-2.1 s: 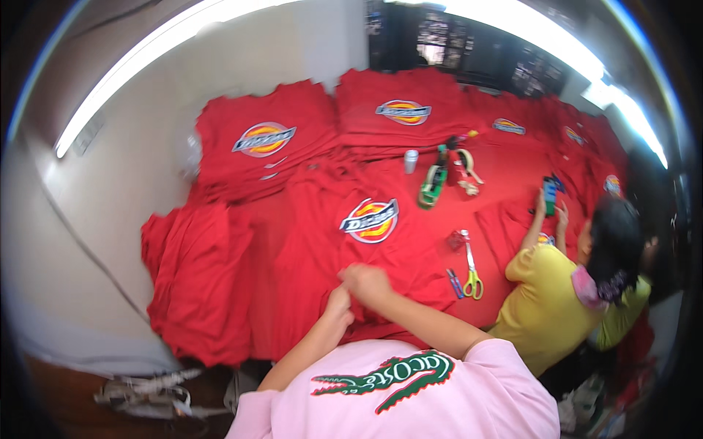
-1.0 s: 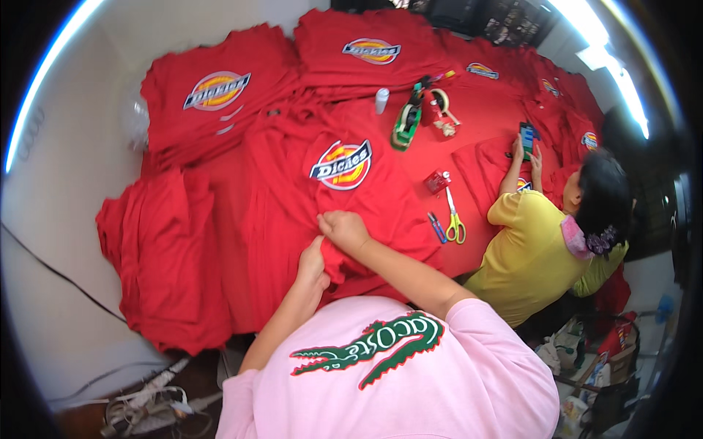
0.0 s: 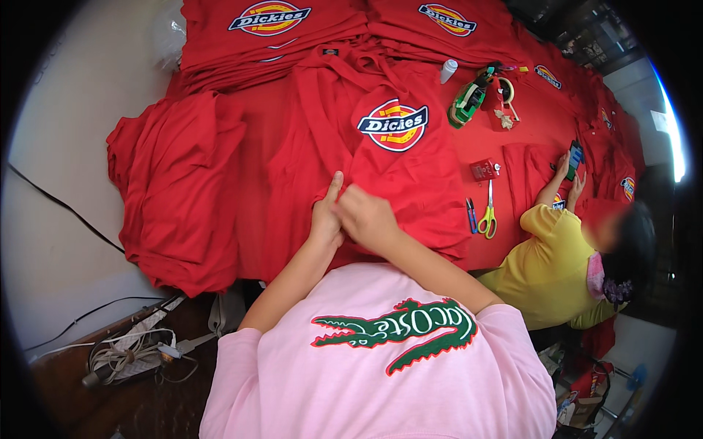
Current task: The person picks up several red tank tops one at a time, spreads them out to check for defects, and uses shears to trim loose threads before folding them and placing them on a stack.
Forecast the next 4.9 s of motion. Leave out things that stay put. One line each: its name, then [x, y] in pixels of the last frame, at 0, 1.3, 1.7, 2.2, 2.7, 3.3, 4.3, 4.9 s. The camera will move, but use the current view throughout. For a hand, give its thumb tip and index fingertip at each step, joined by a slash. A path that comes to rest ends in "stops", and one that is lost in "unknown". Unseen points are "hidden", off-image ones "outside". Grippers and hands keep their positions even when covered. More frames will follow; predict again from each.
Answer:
red Dickies tank top: [379, 170] [387, 167] [386, 175] [389, 168] [382, 167] [374, 162] [381, 171] [360, 168]
left hand: [341, 176]/[350, 189] [345, 186]/[357, 192] [346, 193]/[356, 200] [346, 195]/[357, 199] [344, 194]/[352, 196] [358, 195]/[361, 189] [350, 194]/[359, 201] [314, 183]/[349, 181]
right hand: [337, 210]/[343, 207] [350, 195]/[358, 196] [332, 226]/[338, 224] [346, 200]/[356, 200] [341, 197]/[348, 194] [369, 176]/[377, 186] [336, 215]/[339, 216] [371, 162]/[369, 167]

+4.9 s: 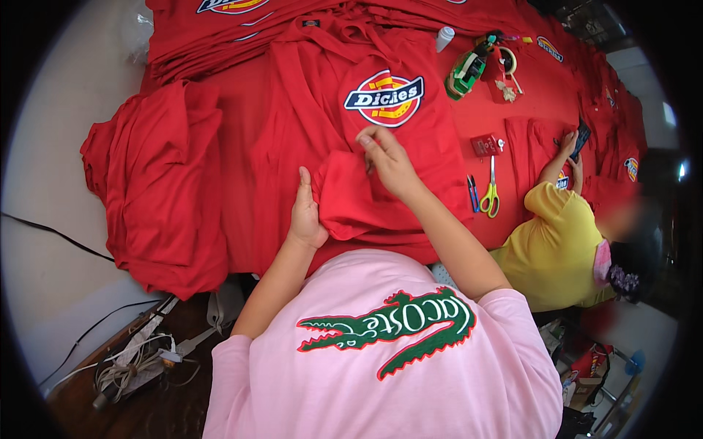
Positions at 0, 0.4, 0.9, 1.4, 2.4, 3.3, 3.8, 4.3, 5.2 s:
red Dickies tank top: [351, 148] [359, 142] [372, 151] [374, 150] [360, 149] [372, 153] [374, 146] [368, 161] [366, 196]
left hand: [301, 168]/[340, 162] [323, 180]/[347, 171] [333, 172]/[346, 175] [341, 165]/[350, 170] [307, 166]/[338, 163] [337, 166]/[347, 171] [342, 174]/[354, 176] [277, 193]/[316, 177] [300, 299]/[295, 293]
right hand: [364, 141]/[362, 146] [361, 177]/[368, 164] [340, 205]/[347, 205] [341, 200]/[344, 196] [385, 147]/[374, 155] [333, 206]/[338, 202] [342, 185]/[349, 186] [429, 206]/[437, 197] [456, 256]/[451, 243]

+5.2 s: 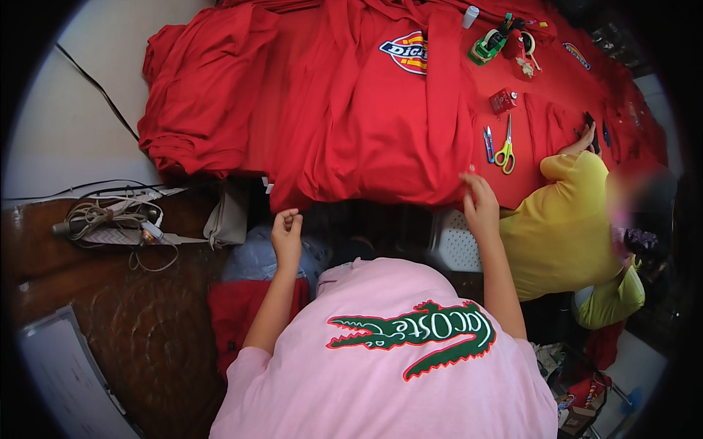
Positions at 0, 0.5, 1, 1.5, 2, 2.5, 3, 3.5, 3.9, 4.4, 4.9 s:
red Dickies tank top: [387, 115] [378, 110] [384, 110] [409, 115] [384, 98] [406, 102] [393, 100] [383, 103] [395, 101] [400, 102] [390, 104]
left hand: [303, 212]/[300, 207] [315, 139]/[306, 148] [310, 141]/[304, 146] [343, 130]/[334, 129] [256, 119]/[252, 121] [406, 52]/[400, 35] [367, 49]/[372, 43] [402, 99]/[402, 66] [398, 121]/[387, 68] [397, 119]/[389, 67] [385, 182]/[379, 142]
right hand: [467, 192]/[463, 176] [371, 154]/[373, 127] [414, 174]/[418, 151] [472, 183]/[477, 176] [447, 199]/[450, 193] [453, 171]/[454, 158] [434, 217]/[430, 213] [415, 95]/[420, 75] [414, 71]/[410, 51] [417, 204]/[411, 172] [435, 215]/[434, 192]

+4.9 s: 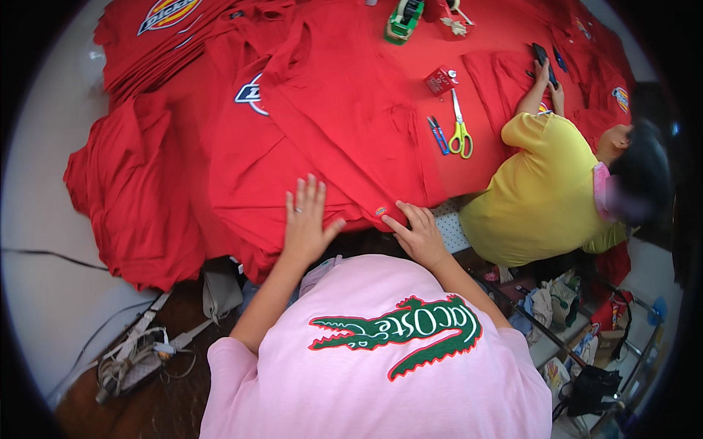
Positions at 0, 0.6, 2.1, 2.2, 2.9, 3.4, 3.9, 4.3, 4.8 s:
red Dickies tank top: [313, 143] [311, 153] outside [315, 277] [323, 190] [332, 194] [330, 192] [322, 186] [313, 155]
left hand: [341, 220]/[319, 182] [223, 234]/[219, 212] unknown
right hand: [402, 232]/[393, 213] [485, 131]/[481, 117] unknown

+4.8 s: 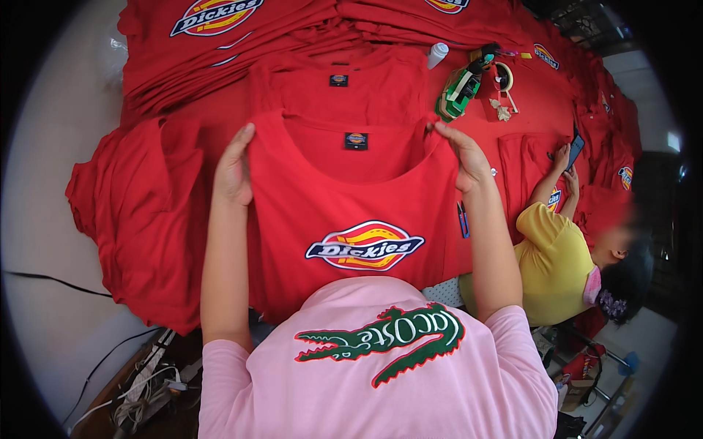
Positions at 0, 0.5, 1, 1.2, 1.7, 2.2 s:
red Dickies tank top: [360, 239] [354, 231] [358, 230] [360, 227] [353, 236] [348, 252]
left hand: [249, 128]/[259, 121] [263, 137]/[271, 135] [238, 121]/[260, 118] [236, 115]/[250, 112] [270, 166]/[273, 181] [253, 252]/[237, 264]
right hand: [438, 126]/[426, 126] [442, 141]/[431, 148] [449, 98]/[421, 101] [473, 96]/[431, 98] [448, 139]/[428, 144] [429, 234]/[434, 235]

